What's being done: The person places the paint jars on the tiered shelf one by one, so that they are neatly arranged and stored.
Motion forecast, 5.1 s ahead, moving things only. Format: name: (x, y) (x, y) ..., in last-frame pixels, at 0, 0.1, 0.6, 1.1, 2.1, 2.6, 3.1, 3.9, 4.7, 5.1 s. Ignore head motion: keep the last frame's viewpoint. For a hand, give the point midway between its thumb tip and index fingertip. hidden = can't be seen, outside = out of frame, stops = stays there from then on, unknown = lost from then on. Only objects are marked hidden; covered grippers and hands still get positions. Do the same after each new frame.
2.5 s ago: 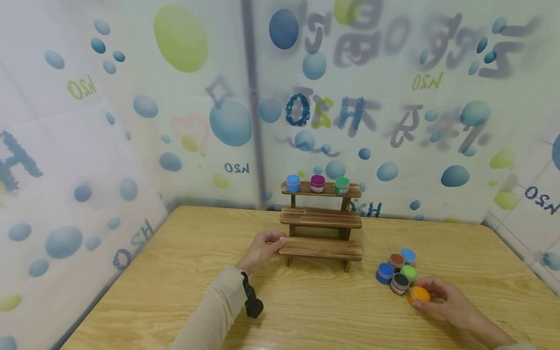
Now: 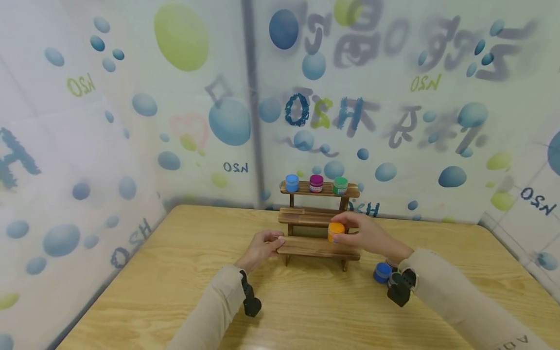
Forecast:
orange-lidded paint jar: (336, 231) (330, 229) (303, 221) (294, 212) stops
right hand: (327, 230) (321, 226) (293, 219) (286, 210) (284, 210) (284, 212) (284, 212) (297, 214) (347, 232) (382, 237)

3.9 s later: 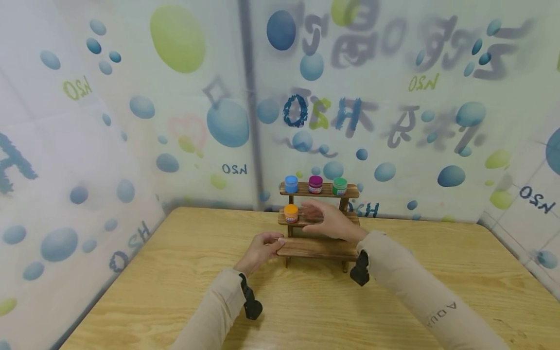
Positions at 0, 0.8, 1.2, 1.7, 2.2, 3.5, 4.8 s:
light blue paint jar: (405, 256) (405, 256) (405, 256) (405, 256) (405, 256) (406, 255) (404, 244)
right hand: (297, 215) (347, 233) (382, 237) (406, 247) (405, 252) (399, 254) (397, 239)

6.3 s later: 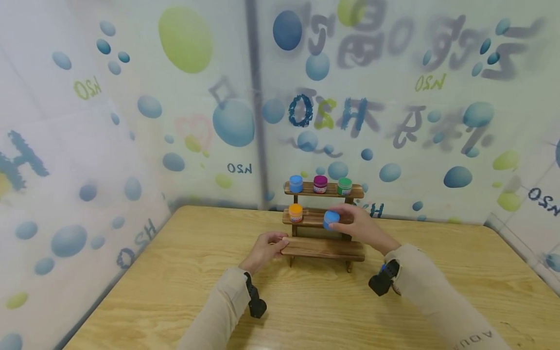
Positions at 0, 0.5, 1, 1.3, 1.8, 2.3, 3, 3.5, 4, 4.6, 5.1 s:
light blue paint jar: (332, 220) (322, 216) stops
right hand: (324, 217) (314, 213) (313, 212) (312, 212) (312, 211) (313, 212) (324, 213) (348, 219) (381, 231) (402, 253) (406, 267)

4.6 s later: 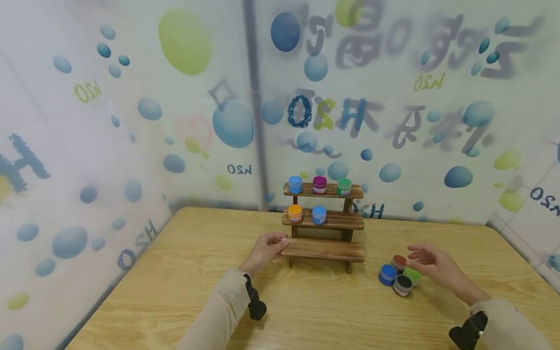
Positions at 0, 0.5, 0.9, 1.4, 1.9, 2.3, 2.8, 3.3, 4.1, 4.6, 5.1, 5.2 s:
lime green paint jar: (412, 276) (412, 276) (411, 274) (412, 274) (415, 272) (415, 271) (415, 271) (417, 268) (404, 245) (379, 232) (359, 221) (355, 219)
right hand: (402, 254) (406, 267) (405, 270) (405, 270) (408, 268) (406, 265) (404, 267) (406, 263) (395, 240) (371, 226) (351, 217) (348, 216)

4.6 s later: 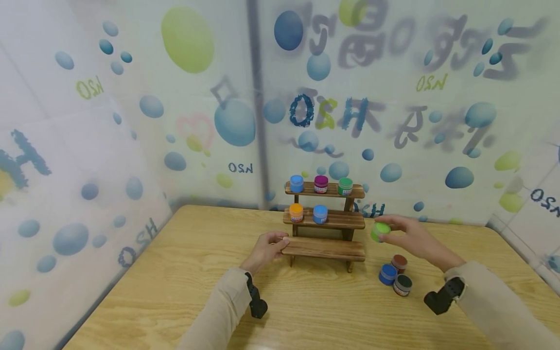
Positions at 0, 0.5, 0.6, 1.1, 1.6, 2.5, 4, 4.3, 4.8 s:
lime green paint jar: (381, 231) (360, 221) (357, 219) (348, 216) stops
right hand: (372, 226) (352, 217) (349, 215) (339, 212) (338, 212) (336, 213) (367, 222) (380, 232) (395, 246)

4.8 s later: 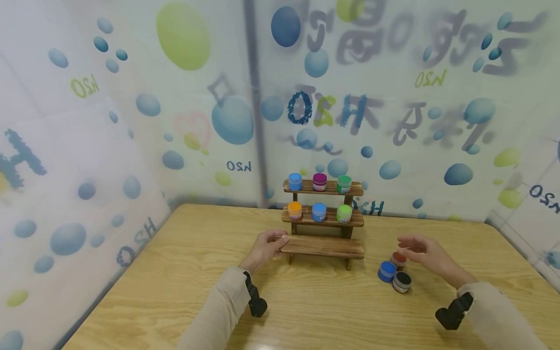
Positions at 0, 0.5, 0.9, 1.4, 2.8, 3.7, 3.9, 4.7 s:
reddish-brown paint jar: (398, 260) (398, 260) (399, 257) (399, 257) (399, 249) (360, 246) (348, 246) (307, 241)
right hand: (394, 244) (390, 254) (388, 257) (387, 258) (388, 246) (350, 245) (338, 246) (297, 241)

